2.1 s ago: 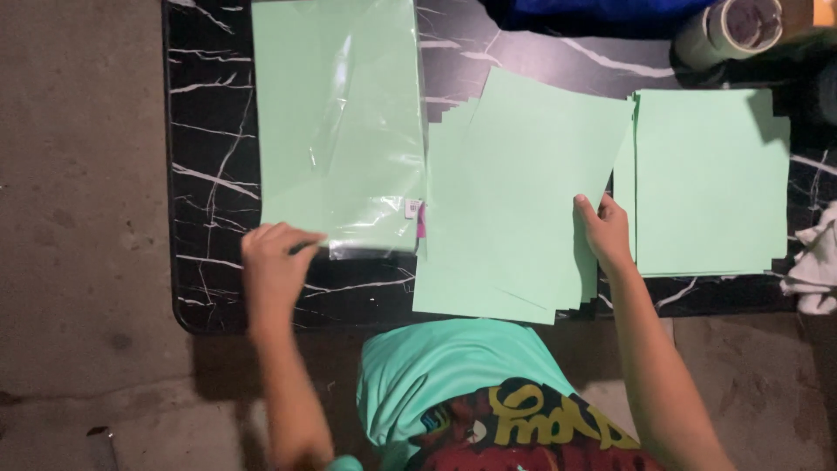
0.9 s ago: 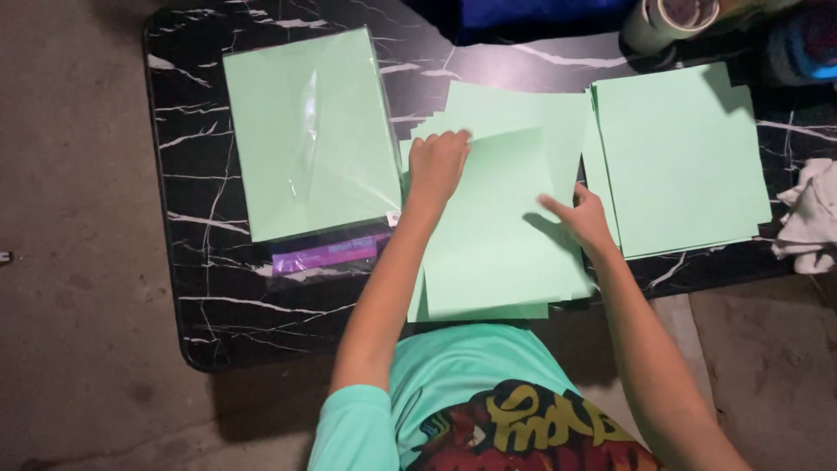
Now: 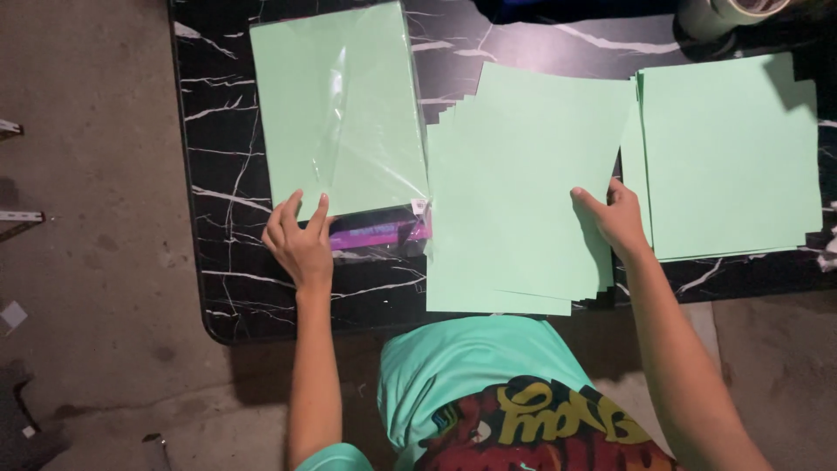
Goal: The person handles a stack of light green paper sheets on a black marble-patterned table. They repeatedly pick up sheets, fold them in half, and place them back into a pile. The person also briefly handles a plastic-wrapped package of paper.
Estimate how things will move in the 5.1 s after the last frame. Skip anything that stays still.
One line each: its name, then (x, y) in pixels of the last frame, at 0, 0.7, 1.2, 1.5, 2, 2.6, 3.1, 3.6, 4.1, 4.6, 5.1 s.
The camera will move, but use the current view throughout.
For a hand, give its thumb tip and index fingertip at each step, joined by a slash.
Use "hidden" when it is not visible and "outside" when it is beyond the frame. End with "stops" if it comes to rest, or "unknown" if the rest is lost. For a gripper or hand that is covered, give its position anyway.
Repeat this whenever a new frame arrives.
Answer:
stack of light green paper sheets: (523, 191) (523, 193) (520, 194) (537, 115) (535, 193) (525, 208) (516, 202) (523, 196) (552, 156) (597, 170) (585, 104)
light green paper sheet: (526, 187) (526, 189) (524, 190) (544, 106) hidden hidden hidden hidden hidden hidden hidden
light green paper sheet: (340, 113) (343, 173) (367, 318) (484, 236) (502, 217) (522, 199) hidden hidden hidden hidden hidden
left hand: (331, 218)/(327, 200) (301, 278)/(304, 271) (248, 338)/(258, 317) (421, 135)/(412, 137) (500, 133)/(496, 129) (458, 99)/(437, 85) (476, 149)/(427, 124) (475, 168)/(427, 160) (485, 183)/(468, 159) (553, 185)/(453, 115) (512, 148)/(481, 133)
right hand: (574, 193)/(582, 189) (572, 193)/(586, 190) (572, 196)/(581, 190) (585, 198)/(587, 191) (599, 189)/(637, 175) (608, 150)/(611, 141) (570, 168)/(613, 149) (564, 191)/(591, 174) (604, 172)/(601, 171) (651, 181)/(696, 128) (615, 160)/(617, 151)

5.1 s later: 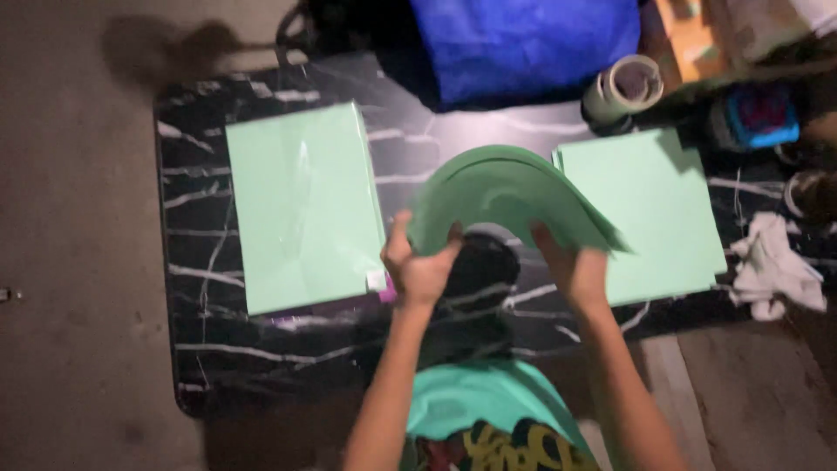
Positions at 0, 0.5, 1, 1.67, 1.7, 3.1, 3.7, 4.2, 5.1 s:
stack of light green paper sheets: (504, 190) (514, 209) (497, 203) (502, 232) (501, 230) (497, 209) (508, 212) (499, 247) (491, 280)
left hand: (453, 227)/(427, 217) (439, 188)/(423, 190) (441, 211)/(420, 188) (420, 206)/(402, 198) (415, 200)/(401, 201) (436, 242)/(429, 240) (425, 254)/(417, 244) (415, 254)/(419, 234) (467, 287)/(461, 248)
right hand: (544, 228)/(545, 220) (618, 189)/(593, 185) (533, 212)/(539, 188) (595, 203)/(582, 182) (593, 200)/(578, 183) (505, 239)/(509, 232) (508, 264)/(512, 260) (539, 307)/(539, 282) (520, 242)/(552, 188)

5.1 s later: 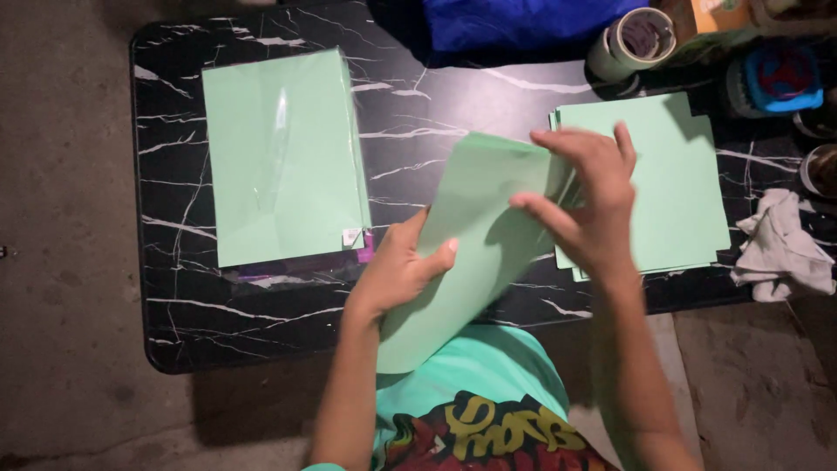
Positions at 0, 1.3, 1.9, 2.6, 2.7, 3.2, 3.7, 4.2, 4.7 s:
stack of light green paper sheets: (477, 235) (493, 192) (480, 196) (449, 255) (452, 253) (447, 256) (444, 254) (441, 261) (442, 262)
left hand: (454, 244)/(453, 203) (403, 224)/(390, 220) (425, 216)/(414, 217) (408, 237)/(406, 209) (412, 236)/(409, 200) (414, 232)/(428, 197) (422, 214)/(413, 199) (425, 221)/(426, 217) (423, 221)/(421, 216)
right hand: (514, 198)/(553, 136) (535, 204)/(541, 188) (490, 224)/(493, 222) (473, 319)/(475, 313) (486, 271)/(491, 270) (469, 185)/(478, 168) (487, 194)/(485, 182) (484, 195)/(486, 196) (482, 185)/(484, 179)

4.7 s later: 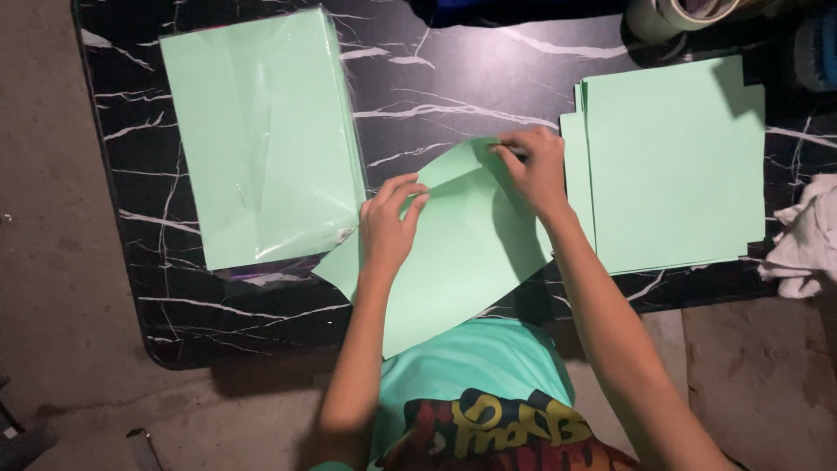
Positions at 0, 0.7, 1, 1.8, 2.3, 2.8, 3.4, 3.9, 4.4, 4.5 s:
left hand: (425, 201)/(423, 194) (421, 205)/(427, 196) (425, 211)/(428, 201) (423, 208)/(423, 183) (426, 216)/(433, 206) (425, 213)/(432, 202) (425, 214)/(430, 199) (420, 210)/(426, 197) (423, 219)/(431, 209) (424, 218)/(431, 207)
right hand: (496, 149)/(500, 141) (506, 148)/(499, 152) (487, 156)/(495, 150) (506, 216)/(500, 212) (486, 157)/(494, 152) (504, 206)/(499, 205) (488, 156)/(495, 151) (518, 201)/(510, 208) (486, 159)/(495, 153) (490, 156)/(495, 150)

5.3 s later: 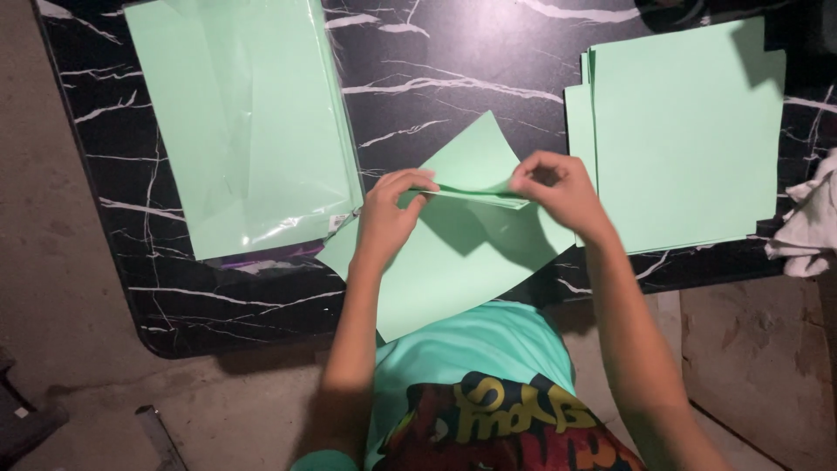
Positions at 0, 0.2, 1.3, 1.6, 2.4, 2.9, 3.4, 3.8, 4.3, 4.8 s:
left hand: (427, 199)/(434, 189) (427, 200)/(433, 187) (425, 202)/(437, 187) (428, 210)/(440, 193) (432, 205)/(417, 153) (431, 212)/(443, 198) (429, 208)/(440, 190) (425, 206)/(438, 189) (429, 206)/(435, 183) (429, 206)/(438, 193)
right hand: (515, 175)/(514, 177) (512, 140)/(512, 127) (511, 146)/(516, 124) (497, 140)/(510, 133) (524, 169)/(516, 179) (495, 146)/(505, 133) (509, 153)/(514, 143) (506, 192)/(509, 182) (494, 143)/(505, 137) (513, 161)/(520, 155)

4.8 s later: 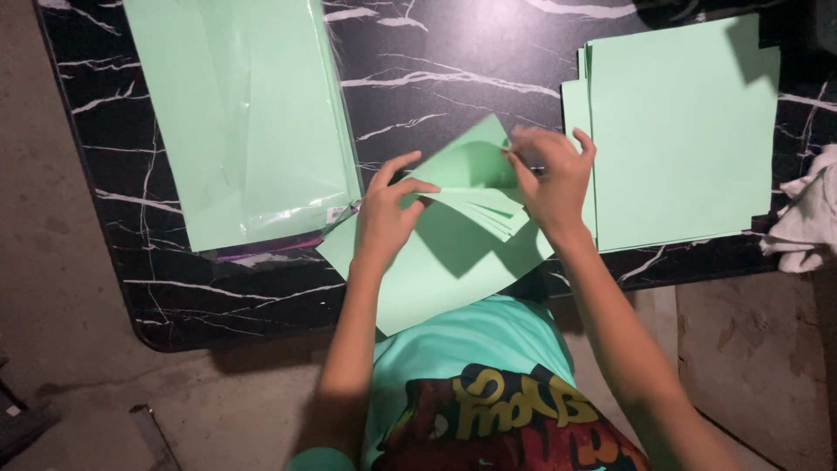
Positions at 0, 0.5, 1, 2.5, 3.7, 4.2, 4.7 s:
right hand: (509, 156)/(517, 150) (519, 155)/(511, 143) (495, 155)/(502, 142) (510, 159)/(510, 147) (502, 145)/(510, 138) (512, 171)/(512, 157) (504, 178)/(510, 172)

